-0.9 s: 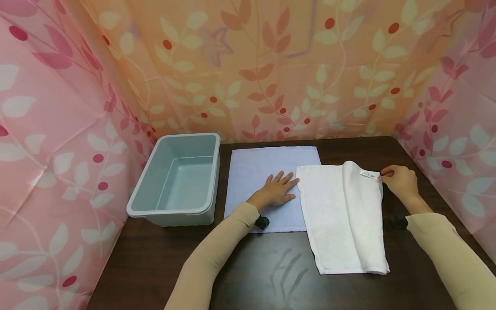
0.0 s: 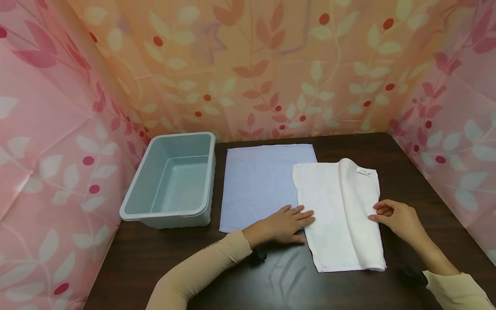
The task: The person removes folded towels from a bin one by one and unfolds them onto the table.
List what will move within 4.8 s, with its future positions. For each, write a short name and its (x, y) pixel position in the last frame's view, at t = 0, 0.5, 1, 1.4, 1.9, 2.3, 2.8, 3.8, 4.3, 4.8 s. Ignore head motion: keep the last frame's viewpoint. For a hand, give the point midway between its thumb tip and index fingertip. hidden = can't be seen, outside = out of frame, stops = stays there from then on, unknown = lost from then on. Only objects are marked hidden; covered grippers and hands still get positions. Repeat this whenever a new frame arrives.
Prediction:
white towel: (339, 216) (344, 216) (354, 215) (355, 215) (356, 215) (358, 214) (360, 214) stops
right hand: (373, 213) (388, 210) (402, 206) (406, 207) (410, 209) (417, 209) (421, 222) (428, 226) (433, 220) (440, 222)

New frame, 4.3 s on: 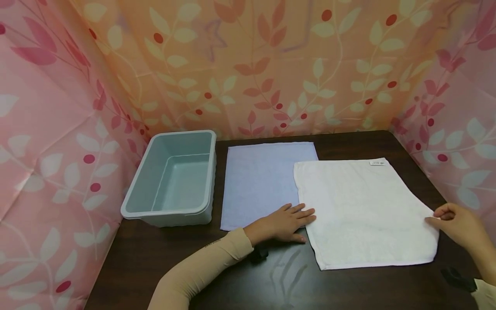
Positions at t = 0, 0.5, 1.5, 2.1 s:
right hand: (435, 219) (442, 220) (408, 222) (402, 220)

